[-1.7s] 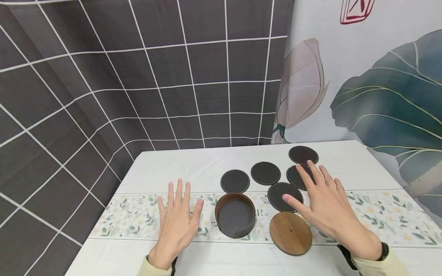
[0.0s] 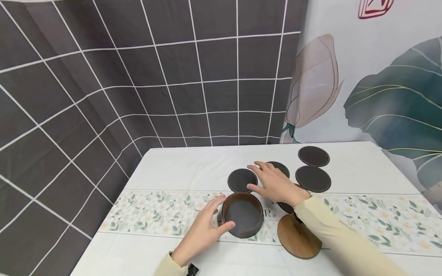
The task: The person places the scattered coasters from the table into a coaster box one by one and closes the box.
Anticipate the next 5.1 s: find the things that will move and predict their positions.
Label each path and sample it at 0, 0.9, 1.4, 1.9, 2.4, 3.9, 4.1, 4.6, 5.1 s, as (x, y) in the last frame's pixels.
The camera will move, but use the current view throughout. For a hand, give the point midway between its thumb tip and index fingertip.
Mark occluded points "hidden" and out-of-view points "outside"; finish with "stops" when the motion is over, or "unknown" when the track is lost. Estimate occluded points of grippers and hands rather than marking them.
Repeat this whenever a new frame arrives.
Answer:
dark round coaster: (242, 181) (242, 181) (242, 181) (242, 181) (244, 180) (249, 174) (249, 175) (247, 181) (246, 189)
left hand: (233, 210) (236, 220) (236, 221) (233, 220) stops
right hand: (251, 176) (242, 180) (241, 182) (241, 183) (243, 182) (249, 177) (250, 178) (247, 185) (245, 194)

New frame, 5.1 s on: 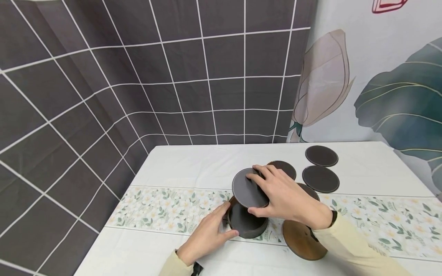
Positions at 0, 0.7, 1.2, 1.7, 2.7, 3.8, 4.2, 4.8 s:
dark round coaster: (251, 189) (250, 198) (249, 203) (249, 206) (247, 211) (248, 215) stops
right hand: (250, 193) (248, 202) (248, 207) (247, 210) (245, 215) (247, 218) stops

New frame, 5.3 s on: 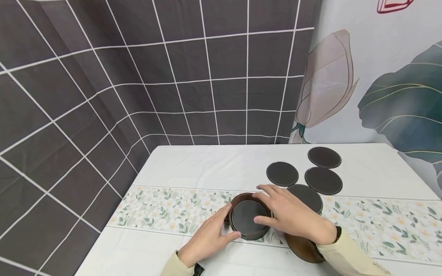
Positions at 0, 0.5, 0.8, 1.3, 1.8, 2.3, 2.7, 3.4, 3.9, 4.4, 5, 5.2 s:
dark round coaster: (304, 199) (304, 199) (304, 199) (304, 199) (302, 201) (302, 200) (302, 200) (300, 194) (297, 188) (293, 185) (283, 188) (280, 189)
right hand: (256, 209) (270, 195) (279, 192) (290, 192) (297, 198) (298, 201) (298, 203) (297, 194) (293, 188) (288, 185) (280, 189) (277, 190)

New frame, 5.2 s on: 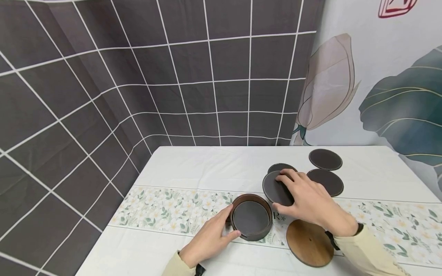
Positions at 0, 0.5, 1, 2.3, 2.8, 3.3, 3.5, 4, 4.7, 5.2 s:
dark round coaster: (281, 189) (274, 194) (266, 198) (254, 207) (252, 210) (251, 213) stops
right hand: (278, 191) (271, 196) (265, 202) (252, 214) (251, 217) (250, 220) stops

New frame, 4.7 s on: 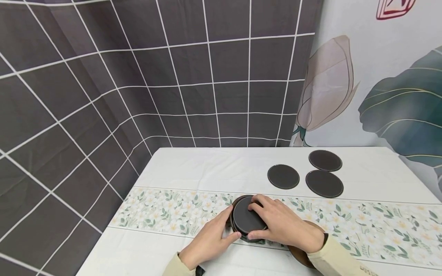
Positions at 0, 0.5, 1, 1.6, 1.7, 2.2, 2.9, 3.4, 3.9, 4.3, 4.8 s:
right hand: (250, 223) (250, 224) (250, 225) (251, 221) (252, 219) (266, 204) (293, 184) (310, 178) (317, 180) (324, 187) (325, 188)

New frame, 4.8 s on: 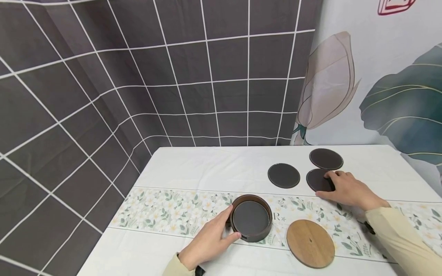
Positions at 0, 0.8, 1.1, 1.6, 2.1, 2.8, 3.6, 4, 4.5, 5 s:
dark round coaster: (325, 182) (322, 182) (319, 179) (313, 180) (306, 183) (294, 188) (280, 193) (273, 196) (265, 199) (260, 201)
right hand: (326, 187) (325, 186) (322, 183) (313, 183) (307, 186) (297, 192) (282, 197) (276, 201) (267, 204) (262, 206)

